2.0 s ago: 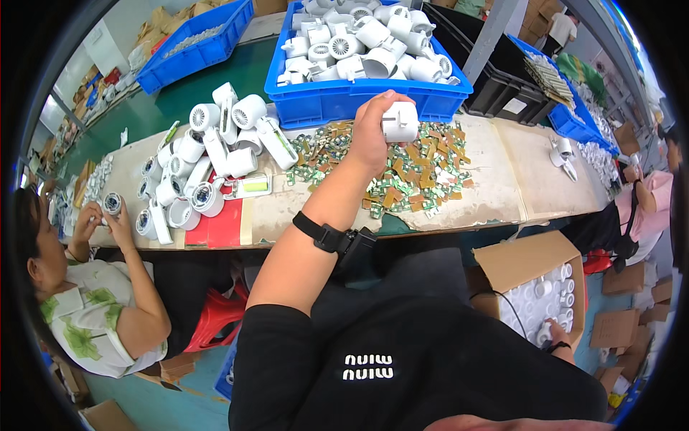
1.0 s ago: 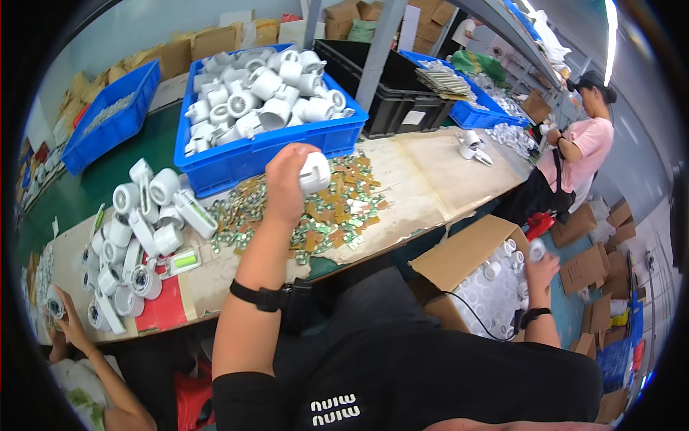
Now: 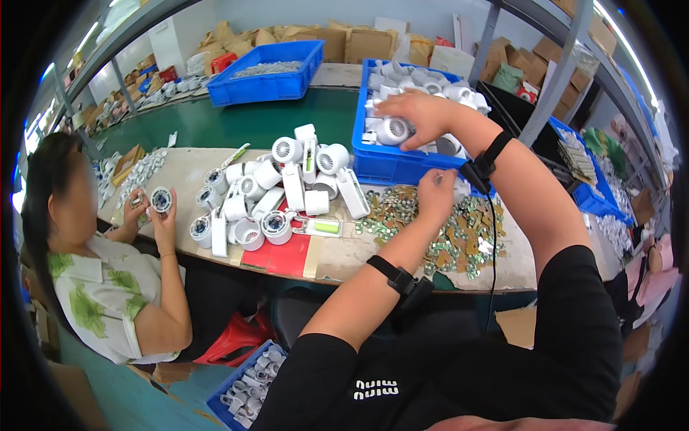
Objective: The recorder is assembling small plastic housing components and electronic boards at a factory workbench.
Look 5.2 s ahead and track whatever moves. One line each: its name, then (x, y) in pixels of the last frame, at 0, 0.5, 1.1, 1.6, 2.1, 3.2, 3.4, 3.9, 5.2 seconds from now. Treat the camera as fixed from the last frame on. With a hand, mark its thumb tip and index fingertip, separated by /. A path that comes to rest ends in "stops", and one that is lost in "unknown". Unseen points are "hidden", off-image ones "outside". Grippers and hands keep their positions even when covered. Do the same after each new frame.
white fan head housing with grille: (460, 187) (436, 180) (410, 178) (406, 179) (413, 182) (424, 181) (430, 183) (428, 184) (440, 184)
left hand: (452, 169)/(451, 176) (416, 156)/(441, 164) (391, 154)/(420, 159) (393, 154)/(418, 159) (397, 155)/(419, 162) (406, 156)/(430, 163) (410, 158)/(435, 167) (411, 160)/(430, 170) (425, 163)/(441, 175)
right hand: (411, 146)/(385, 117) (564, 110)/(560, 110) (486, 138)/(484, 135) (477, 129)/(479, 126) (485, 133)/(488, 128) (492, 144)/(488, 139) (492, 134)/(488, 129) (492, 122)/(482, 118) (489, 132)/(480, 127)

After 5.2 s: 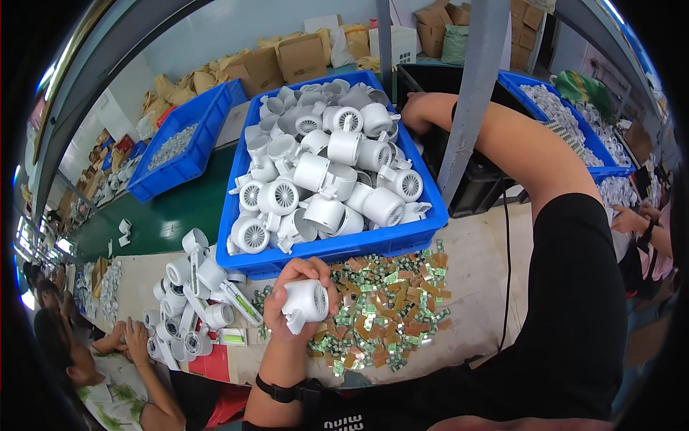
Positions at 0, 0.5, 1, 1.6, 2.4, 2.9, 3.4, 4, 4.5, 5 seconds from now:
white fan head housing with grille: (306, 302) (310, 300) (323, 302) (316, 329) (352, 395) (365, 415) (312, 397) (326, 310) (342, 316) (335, 351)
white round fan insert: hidden hidden (440, 80) (438, 288) hidden hidden hidden hidden hidden hidden
white handheld fan assembly: hidden hidden hidden (576, 244) (576, 244) (576, 244) (564, 221) (531, 205) (364, 254) (311, 263)
left hand: (272, 288)/(314, 278) (279, 288)/(320, 276) (291, 290)/(328, 276) (295, 275)/(324, 271) (359, 414)/(357, 406) (378, 416)/(376, 412) (314, 384)/(320, 378) (322, 276)/(334, 275) (371, 289)/(335, 256) (325, 278)/(288, 228)
right hand: (425, 132)/(414, 128) (419, 124)/(407, 118) (434, 77)/(430, 76) (454, 297)/(468, 293) outside outside (573, 225)/(570, 196) (545, 187)/(551, 171) (392, 220)/(401, 189) (367, 269)/(364, 218)

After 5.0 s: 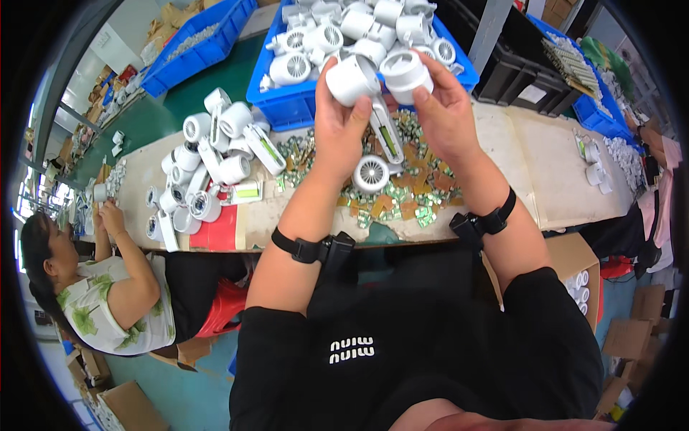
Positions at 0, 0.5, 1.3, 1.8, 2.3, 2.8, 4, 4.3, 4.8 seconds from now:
white handheld fan assembly: (357, 82) (366, 95) (360, 92) (364, 94) (368, 98) (367, 97) (375, 102) (373, 104) (352, 199)
left hand: (371, 95)/(334, 59) (394, 118)/(338, 57) (389, 114)/(331, 58) (389, 114)/(325, 58) (389, 122)/(332, 62) (388, 120)/(338, 63) (363, 94)/(380, 79) (366, 94)/(386, 83) (358, 143)/(355, 105)
right hand: (414, 88)/(411, 52) (415, 116)/(430, 70) (400, 122)/(421, 74) (400, 120)/(417, 74) (395, 125)/(413, 75) (396, 118)/(410, 70) (397, 106)/(393, 65) (399, 107)/(393, 69) (383, 144)/(369, 108)

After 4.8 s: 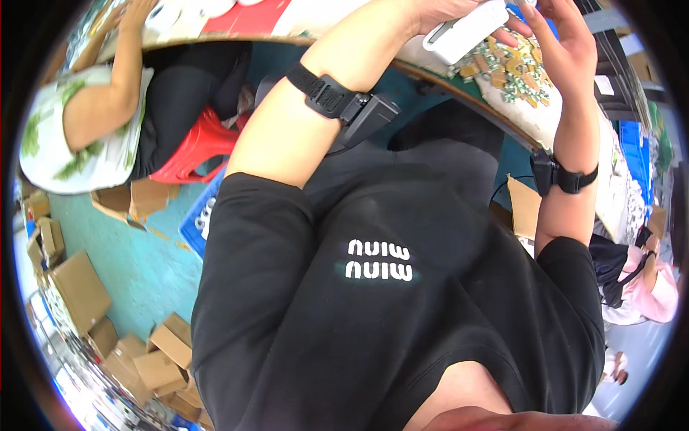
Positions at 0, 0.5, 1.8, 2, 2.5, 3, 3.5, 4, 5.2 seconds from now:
white handheld fan assembly: (474, 26) (281, 118) outside outside outside hidden hidden hidden hidden
left hand: outside (279, 48)/(291, 13) outside outside outside (328, 108)/(344, 108) (298, 93)/(315, 94) (215, 123)/(222, 129) (375, 92)/(378, 94)
right hand: (527, 6)/outside (436, 13)/outside (502, 65)/(508, 47) (504, 66)/(509, 52) (496, 67)/(496, 55) (493, 58)/(486, 49) (490, 58)/(483, 49) (488, 74)/(483, 62) (485, 75)/(508, 41)

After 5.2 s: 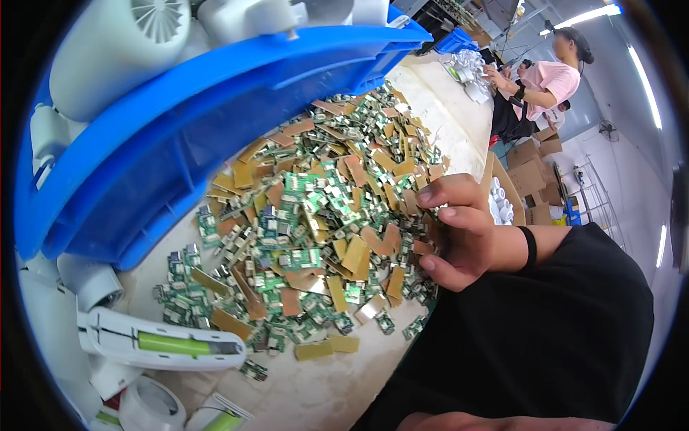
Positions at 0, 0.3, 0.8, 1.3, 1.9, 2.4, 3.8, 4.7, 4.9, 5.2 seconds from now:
white fan head housing with grille: hidden hidden (250, 408) outside (380, 92) hidden hidden (367, 101) stops
white handheld fan assembly: hidden hidden (548, 98) (478, 87) (544, 94) (503, 67) (543, 88) (578, 295) outside (181, 392)
left hand: (246, 272)/(247, 267) (248, 312)/(247, 306) (241, 398)/(231, 393) outside (396, 136)/(381, 53) (358, 141)/(360, 44) (477, 111)/outside (456, 266)/(577, 302) (284, 409)/outside (201, 380)/(140, 393)
right hand: (429, 254)/(444, 208) (427, 254)/(431, 212) (472, 177)/(482, 162) (461, 87)/(468, 80) (512, 93)/(517, 59) (435, 26)/(400, 4) (461, 134)/(480, 51) (442, 74)/(441, 39) (436, 72)/(447, 36) (439, 62)/(448, 42)

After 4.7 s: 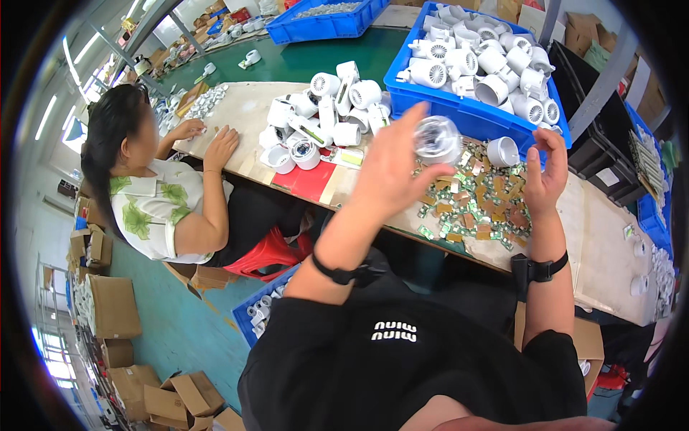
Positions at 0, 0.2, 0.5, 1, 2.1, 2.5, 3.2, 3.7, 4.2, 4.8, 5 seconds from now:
white fan head housing with grille: (503, 152) (503, 152) (503, 152) (503, 152) (519, 167) (517, 156) (526, 150) (540, 165) stops
white handheld fan assembly: (436, 141) (352, 167) (360, 148) (357, 155) (350, 154) stops
left hand: (446, 169)/(420, 108) (368, 180)/(348, 147) (360, 165)/(350, 134) (344, 164)/(335, 134) (522, 189)/(542, 160) (529, 173)/(531, 146) (530, 157)/(532, 128) (532, 166)/(535, 151) (525, 148)/(533, 142) (538, 153)/(536, 151) (535, 149)/(535, 146)
right hand: (530, 148)/(538, 131) (526, 145)/(535, 127) (535, 144)/(542, 134) (631, 252)/(648, 259) (580, 211)/(586, 195) (526, 162)/(532, 144) (533, 161)/(539, 140) (534, 162)/(555, 153) (527, 170)/(537, 144) (536, 166)/(540, 146) (536, 161)/(532, 143)

